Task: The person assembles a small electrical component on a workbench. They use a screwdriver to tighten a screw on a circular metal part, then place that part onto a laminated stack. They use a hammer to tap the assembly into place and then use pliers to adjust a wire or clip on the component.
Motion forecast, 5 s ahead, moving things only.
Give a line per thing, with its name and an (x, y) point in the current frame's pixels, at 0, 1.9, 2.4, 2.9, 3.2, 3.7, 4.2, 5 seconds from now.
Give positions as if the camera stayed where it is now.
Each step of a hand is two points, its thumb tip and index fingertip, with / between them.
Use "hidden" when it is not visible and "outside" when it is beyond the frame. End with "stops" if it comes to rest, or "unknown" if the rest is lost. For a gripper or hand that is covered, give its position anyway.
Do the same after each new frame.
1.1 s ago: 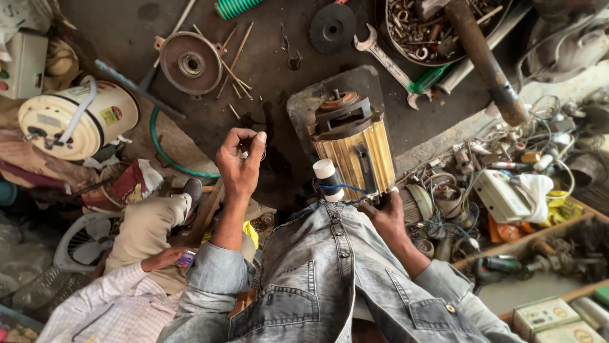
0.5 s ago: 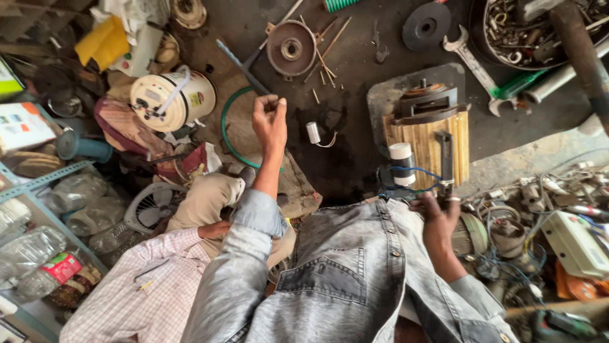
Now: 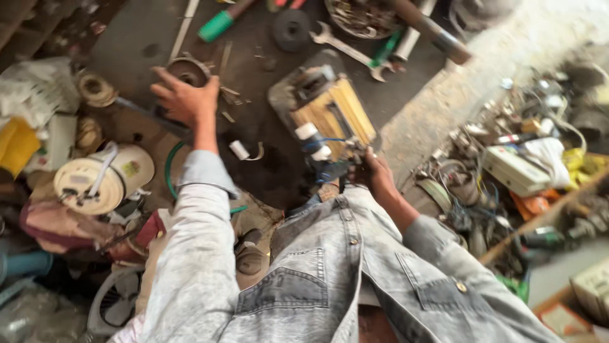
round brown metal motor end cover: (187, 74) (284, 174) stops
green-handled screwdriver: (388, 48) (406, 154) (367, 222) (298, 232) (312, 246) (315, 256) (326, 194) (267, 174)
steel pipe with flared end: (415, 30) hidden hidden (441, 131) (422, 163) (403, 166) (383, 146) (363, 133)
left hand: (215, 78)/(150, 65) (409, 152)/(407, 137) (358, 217)/(354, 206) (306, 225)/(298, 232) (328, 238)/(331, 236) (318, 244)/(318, 247) (340, 187)/(331, 192) (307, 188)/(307, 191)
right hand: (373, 148)/(360, 159) (434, 148)/(431, 133) unknown

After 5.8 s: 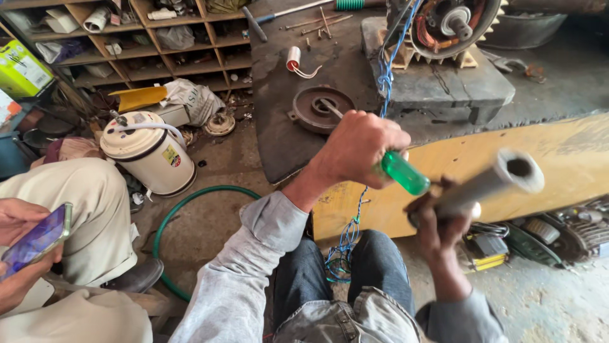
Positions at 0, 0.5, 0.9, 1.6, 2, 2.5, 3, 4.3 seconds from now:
round brown metal motor end cover: (321, 108) (321, 108) (321, 108) (321, 108) (321, 108) (311, 92) (345, 122) (345, 122)
green-handled screwdriver: (383, 157) (368, 154) (369, 150) (371, 119) (364, 128) (306, 111) (357, 204) (376, 174)
steel pipe with flared end: (476, 189) (500, 243) (452, 226) (457, 219) (438, 172) (442, 230) (437, 238) (476, 309)
left hand: (395, 165)/(394, 154) (378, 170)/(384, 152) (379, 160)/(376, 149) (387, 131)/(374, 124) (380, 144)/(378, 127) (322, 118)/(318, 102) (379, 222)/(368, 204) (393, 204)/(375, 176)
right hand: (423, 201)/(442, 179) (428, 241)/(430, 229) (414, 244)/(417, 222) (431, 240)/(428, 222) (420, 211)/(418, 199) (427, 247)/(426, 233) (419, 256)/(420, 241) (399, 270)/(406, 260)

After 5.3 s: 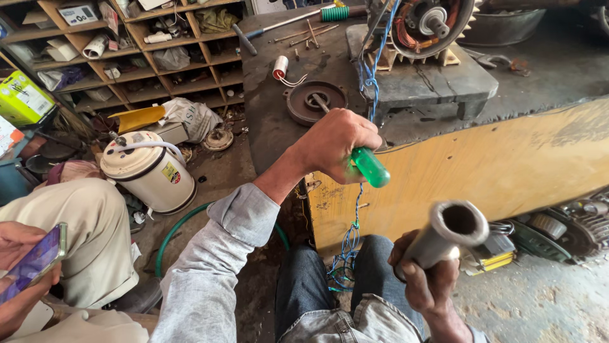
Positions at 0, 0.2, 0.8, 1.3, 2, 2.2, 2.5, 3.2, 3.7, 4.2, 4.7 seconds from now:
round brown metal motor end cover: (316, 102) (316, 102) (314, 91) (311, 109) (311, 109) (311, 109) (311, 109) (311, 109) (311, 109) (314, 86) (311, 106)
green-handled screwdriver: (354, 149) (355, 147) (304, 111) (343, 218) (352, 174) (351, 173) (362, 160) (360, 150) (353, 141) (311, 104) (272, 154)
steel pipe with flared end: (436, 243) (406, 205) (441, 251) (430, 253) (420, 272) (405, 236) (439, 251) (429, 239) (405, 204) (420, 243) (404, 256)
left hand: (363, 174)/(354, 152) (366, 170)/(365, 150) (316, 119)/(318, 103) (360, 231)/(351, 219) (365, 187)/(356, 176) (367, 191)/(363, 178) (376, 182)/(376, 166) (373, 170)/(371, 152) (368, 165)/(370, 143) (307, 117)/(311, 95) (292, 168)/(302, 146)
right hand: (412, 266)/(410, 246) (393, 262)/(389, 252) (420, 268)/(416, 263) (410, 271)/(405, 265) (386, 275)/(386, 267) (393, 262)/(401, 254) (413, 273)/(417, 258) (403, 262)/(401, 257) (390, 233)/(395, 224) (399, 273)/(408, 266) (390, 282)/(402, 272)

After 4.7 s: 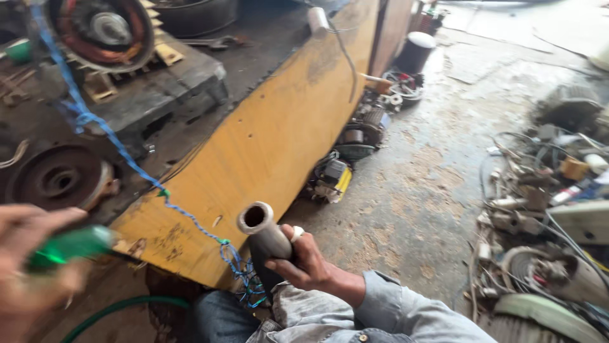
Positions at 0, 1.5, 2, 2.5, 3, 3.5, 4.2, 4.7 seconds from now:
round brown metal motor end cover: (59, 180) (59, 180) (59, 180) (59, 180) (59, 180) (14, 158) outside outside
green-handled screwdriver: (43, 255) (135, 225) (145, 196) (138, 192) (120, 181) (37, 189) (169, 243) (156, 228)
steel pipe with flared end: (268, 235) (286, 239) (271, 220) (287, 209) (291, 197) (286, 195) (284, 210) (276, 226)
left hand: (91, 249)/(84, 218) (178, 196)/(150, 208) (179, 191)/(164, 188) (172, 188)/(156, 178) (152, 174)/(133, 169) (90, 174)/(60, 165) (208, 226)/(186, 237) (189, 215)/(167, 224)
right hand: (272, 264)/(275, 248) (264, 249)/(256, 235) (267, 249)/(266, 246) (252, 241)/(253, 230) (264, 222)/(259, 211) (280, 217)/(278, 216) (279, 233)/(276, 230) (276, 257)/(270, 244)

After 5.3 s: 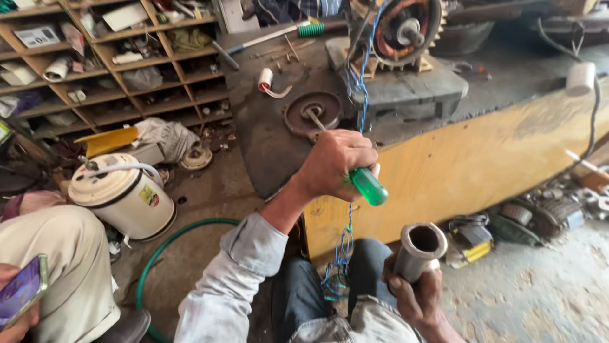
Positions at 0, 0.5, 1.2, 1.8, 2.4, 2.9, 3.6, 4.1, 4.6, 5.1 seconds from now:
round brown metal motor end cover: (312, 113) (312, 113) (312, 113) (312, 113) (299, 100) (293, 123) stops
green-handled screwdriver: (351, 167) (361, 144) (355, 133) (342, 163) (276, 121) (257, 109) (311, 106) (311, 112) (366, 157) (361, 154)
steel pipe with flared end: (414, 255) (481, 261) (429, 207) (440, 222) (428, 238) (428, 244) (427, 248) (427, 249) (437, 247) (469, 222)
left hand: (369, 182)/(366, 170) (379, 150)/(373, 141) (372, 144)/(364, 138) (360, 154)/(360, 144) (295, 129)/(290, 110) (306, 98)/(291, 113) (346, 98)/(330, 119) (357, 113)/(334, 124) (397, 143)/(375, 152) (384, 149)/(379, 147)
right hand: (393, 273)/(391, 265) (414, 252)/(412, 246) (413, 229)/(406, 230) (420, 242)/(421, 243) (416, 258)/(415, 260) (413, 261)/(412, 265) (413, 266)/(413, 268) (412, 268)/(410, 269) (417, 269)/(415, 252) (426, 243)/(427, 232)

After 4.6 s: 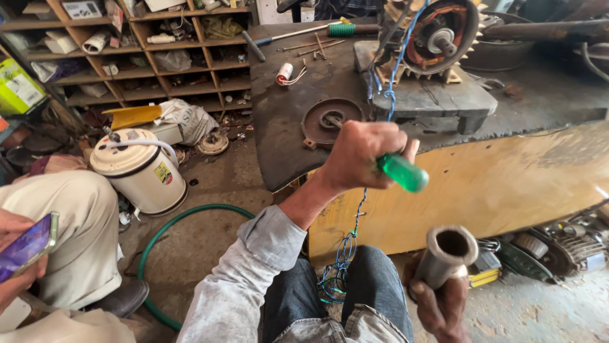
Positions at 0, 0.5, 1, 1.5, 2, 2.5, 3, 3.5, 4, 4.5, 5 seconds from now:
round brown metal motor end cover: (332, 122) (332, 122) (332, 122) (332, 122) (332, 122) (317, 107) (321, 119) (314, 119) stops
green-handled screwdriver: (381, 160) (376, 157) (375, 144) (373, 137) (370, 130) (324, 131) (286, 145) (368, 166) (377, 152) (374, 136) (379, 143)
steel pipe with flared end: (442, 261) (477, 240) (459, 235) (453, 227) (425, 171) (459, 249) (442, 268) (441, 262) (462, 253) (466, 233) (424, 191)
left hand: (414, 150)/(391, 156) (401, 155)/(396, 152) (393, 146)/(393, 139) (394, 146)/(392, 136) (391, 130)/(384, 127) (344, 140)/(346, 115) (301, 146)/(316, 129) (404, 173)/(386, 167) (415, 151)/(388, 154) (405, 118)/(383, 128) (404, 141)/(395, 133)
right hand: (417, 279)/(418, 263) (431, 255)/(433, 245) (441, 259)/(433, 248) (434, 248)/(423, 237) (420, 215)/(426, 204) (443, 260)/(433, 259) (426, 280)/(419, 286) (423, 276)/(420, 270) (438, 278)/(433, 255) (442, 257)/(438, 239) (427, 249)/(429, 232)

